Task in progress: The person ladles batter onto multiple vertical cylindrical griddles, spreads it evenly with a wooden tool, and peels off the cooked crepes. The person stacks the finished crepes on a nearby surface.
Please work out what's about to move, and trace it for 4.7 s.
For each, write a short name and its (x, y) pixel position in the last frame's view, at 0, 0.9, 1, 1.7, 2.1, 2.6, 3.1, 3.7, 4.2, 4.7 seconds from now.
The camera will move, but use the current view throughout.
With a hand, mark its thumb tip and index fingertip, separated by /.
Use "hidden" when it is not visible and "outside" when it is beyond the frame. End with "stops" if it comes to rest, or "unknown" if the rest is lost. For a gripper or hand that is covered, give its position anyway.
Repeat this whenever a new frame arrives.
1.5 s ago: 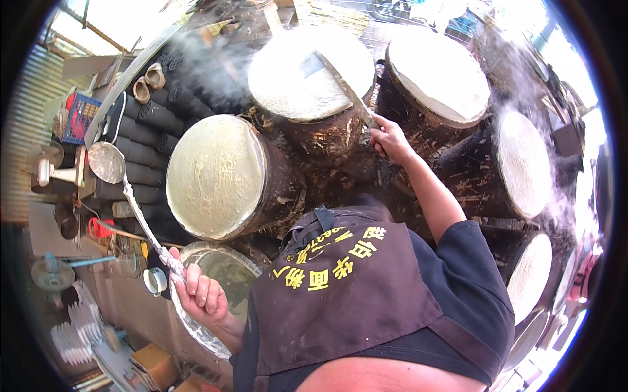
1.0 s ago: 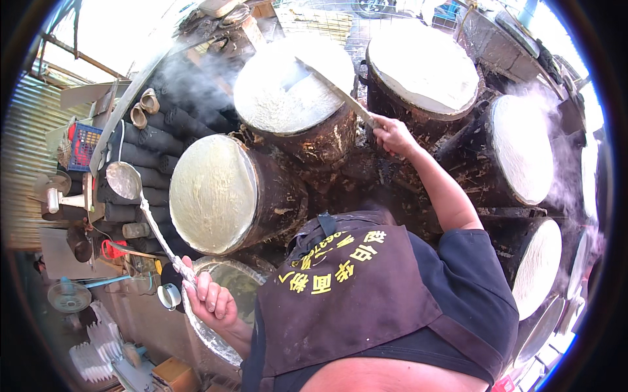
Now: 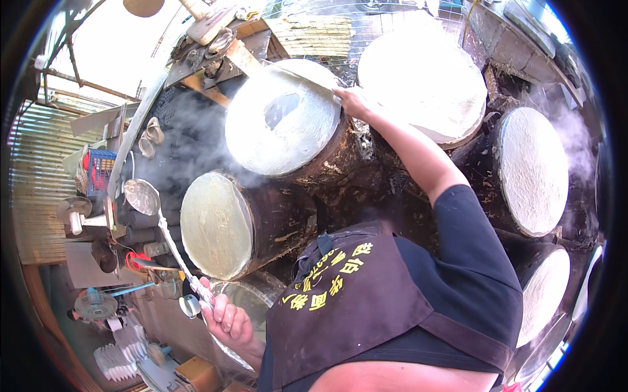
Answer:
long-handled metal ladle: (169, 238) (202, 213) (204, 213) (221, 220) (230, 223) (241, 216) (247, 173) (258, 181) (253, 233) (221, 299)
flat wooden spreader stick: (309, 81) (302, 99) (297, 103) (294, 122) (296, 101) (282, 115) (312, 145) (316, 171) (307, 145) (243, 223)
left hand: (201, 307)/(204, 280) (216, 286)/(227, 259) (217, 286)/(228, 258) (230, 285)/(242, 262) (237, 291)/(250, 266) (246, 280)/(258, 257) (256, 205)/(257, 196) (261, 196)/(255, 206) (261, 277)/(259, 258) (248, 329)/(238, 317)
right hand: (337, 98)/(328, 89) (336, 136)/(323, 119) (331, 140)/(318, 124) (334, 159)/(321, 140) (335, 127)/(322, 116) (331, 123)/(311, 119) (361, 181)/(347, 163) (359, 211)/(349, 191) (362, 177)/(345, 162) (287, 227)/(272, 218)

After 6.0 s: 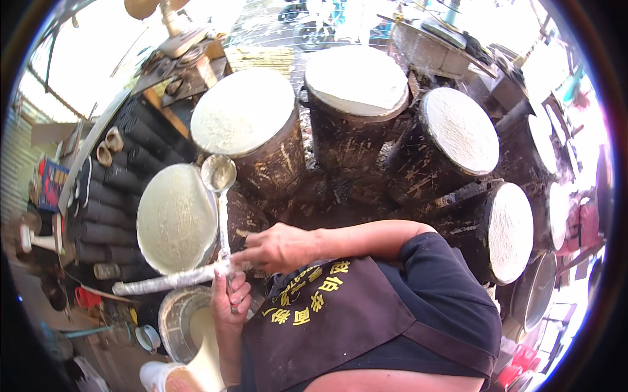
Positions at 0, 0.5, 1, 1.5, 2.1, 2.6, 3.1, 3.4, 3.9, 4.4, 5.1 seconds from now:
long-handled metal ladle: (223, 220) (258, 163) (263, 147) (283, 168) (394, 220) (447, 247) (432, 255) (385, 260) hidden hidden (234, 345)
flat wooden spreader stick: (182, 278) (245, 226) (260, 207) (249, 235) (327, 272) (398, 303) (381, 299) (319, 326) (312, 291) (252, 339) (258, 309)
thin round crepe: (355, 78) (356, 76) (358, 74) (399, 180) (479, 304) (456, 328) (472, 334) stops
left hand: (212, 269)/(229, 266) (247, 214)/(253, 202) (246, 198)/(264, 190) (238, 220)/(262, 220) (319, 245)/(346, 276) (397, 280)/(408, 309) (396, 291)/(401, 278) (351, 308)/(352, 291) (245, 363)/(234, 349) (246, 350)/(242, 340) (259, 358)/(247, 352)
right hand: (262, 268)/(237, 261) (355, 108)/(345, 91) (369, 62)/(359, 56) (419, 201)/(416, 189) (495, 340)/(503, 332) (452, 367)/(454, 367) (486, 315)/(490, 311) (376, 349)/(370, 324) (347, 331)/(341, 315) (310, 350)/(293, 342) (330, 330)/(313, 318)

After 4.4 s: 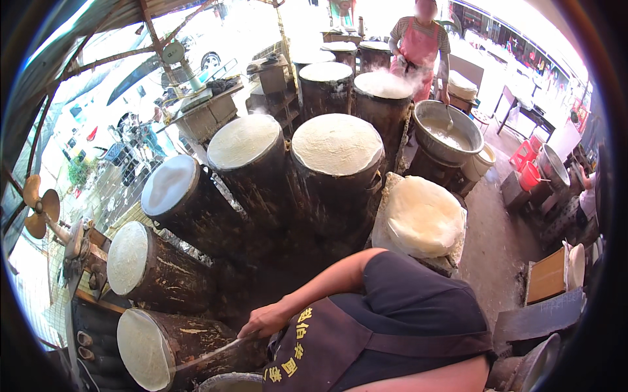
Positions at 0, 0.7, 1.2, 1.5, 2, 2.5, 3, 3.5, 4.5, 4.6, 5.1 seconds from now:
long-handled metal ladle: hidden outside (294, 386) (280, 388) (292, 385) outside (232, 380) (163, 311) (174, 172) (170, 170) (132, 179)
flat wooden spreader stick: (211, 354) (230, 352) (237, 357) (247, 349) (275, 349) (235, 356) (224, 341) (186, 271) (203, 167) (202, 165) (207, 174)
left hand: (237, 378)/(232, 375) outside (323, 391)/outside outside (321, 389)/(311, 385) outside (271, 391)/(259, 390) (181, 336)/(176, 327) (176, 192)/(172, 184) (170, 191)/(166, 181) (137, 202)/(133, 195)
right hand: (262, 339)/(241, 340) (277, 322)/(259, 324) (275, 332)/(258, 335) (281, 325)/(267, 326) (291, 306)/(280, 315) (262, 313)/(250, 323) (250, 311)/(234, 316) (234, 262)/(221, 259) (227, 184)/(220, 174) (224, 182)/(217, 171) (228, 196)/(222, 185)

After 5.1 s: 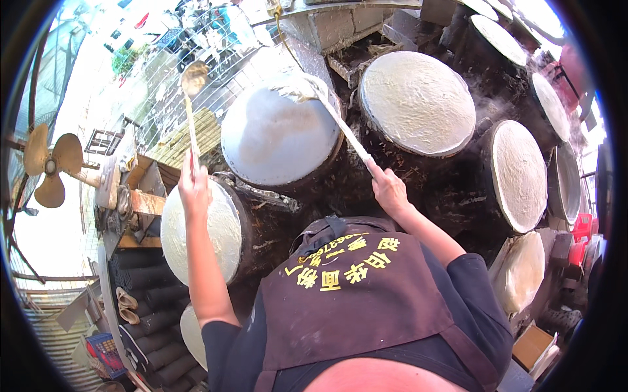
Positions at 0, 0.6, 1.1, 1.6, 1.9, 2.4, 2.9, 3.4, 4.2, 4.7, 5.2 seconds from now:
long-handled metal ladle: (190, 122) (179, 190) (145, 218) (155, 232) (160, 232) (168, 233) (179, 221) (179, 233) (177, 233) (179, 244) (185, 248)
flat wooden spreader stick: (343, 127) (332, 116) (324, 110) (294, 114) (320, 103) (313, 88) (279, 101) (266, 126) (272, 126) (281, 135) (290, 132)
left hand: (204, 172)/(193, 153) (200, 269)/(196, 241) (189, 296)/(186, 264) (194, 310)/(192, 280) unknown
right hand: (376, 181)/(370, 161) (352, 159)/(347, 137) (339, 150)/(334, 130) (315, 142)/(306, 127) (333, 125)/(323, 107) (331, 114)/(320, 100) (320, 120)/(303, 110) (315, 125)/(298, 124) (314, 114)/(303, 115) (322, 111)/(314, 115) (337, 96)/(330, 99)

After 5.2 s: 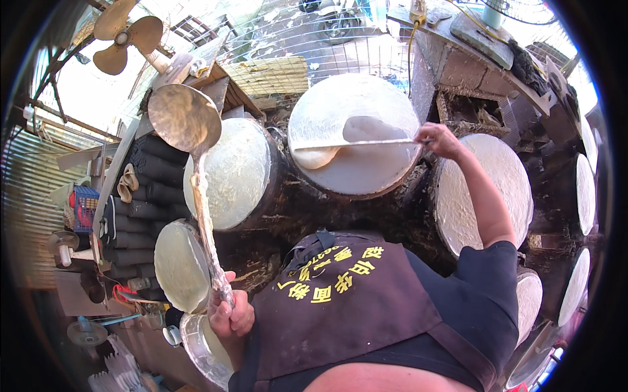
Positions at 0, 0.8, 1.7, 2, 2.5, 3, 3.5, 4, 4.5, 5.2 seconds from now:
long-handled metal ladle: (201, 204) (215, 195) (212, 200) (227, 198) (232, 200) (242, 189) (260, 178) (274, 179) (275, 184) (283, 203)
flat wooden spreader stick: (361, 143) (374, 159) (349, 185) (341, 184) (388, 166) (396, 158) (410, 125) (394, 145) (393, 140) (374, 144)
left hand: (219, 304)/(227, 270) (224, 298)/(235, 264) (194, 267)/(212, 245) (200, 268)/(221, 245) (207, 278)/(228, 251) (216, 275)/(238, 245) (222, 270)/(249, 238) (235, 269)/(259, 239) (236, 266)/(260, 241) (249, 255)/(268, 239)
right hand: (423, 141)/(415, 140) (438, 168)/(427, 166) (354, 239)/(360, 219) (345, 230)/(353, 213) (393, 217)/(397, 199) (408, 207)/(412, 191) (409, 158)/(413, 144) (391, 175)/(396, 160) (398, 176)/(398, 157) (393, 176)/(385, 157)

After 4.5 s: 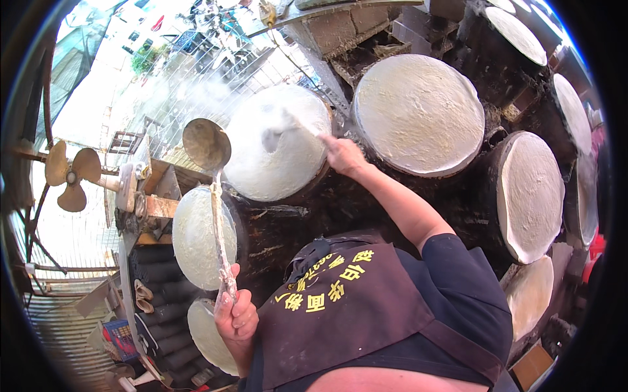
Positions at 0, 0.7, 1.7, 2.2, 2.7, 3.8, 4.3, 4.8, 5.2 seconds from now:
long-handled metal ladle: (217, 216) (240, 229) (275, 189) (245, 249) (246, 312) outside outside outside outside
flat wooden spreader stick: (306, 125) (294, 140) (293, 186) (289, 182) (264, 217) outside outside outside hidden
thin round crepe: (212, 339) (212, 339) (212, 339) (212, 339) (212, 339) (220, 338) (176, 327) (225, 341) (381, 309)
left hand: (222, 295)/(234, 266) (237, 284)/(248, 265) (295, 197)/(297, 199) (247, 308)/(254, 292) (263, 343)/(257, 327) outside outside outside outside
right hand: (331, 151)/(321, 135) (327, 153)/(310, 144) (329, 218)/(316, 197) (345, 201)/(323, 192) (334, 247)/(312, 233) (251, 357)/(241, 360) (165, 334)/(160, 338) (232, 350)/(218, 354) (392, 314)/(387, 308)

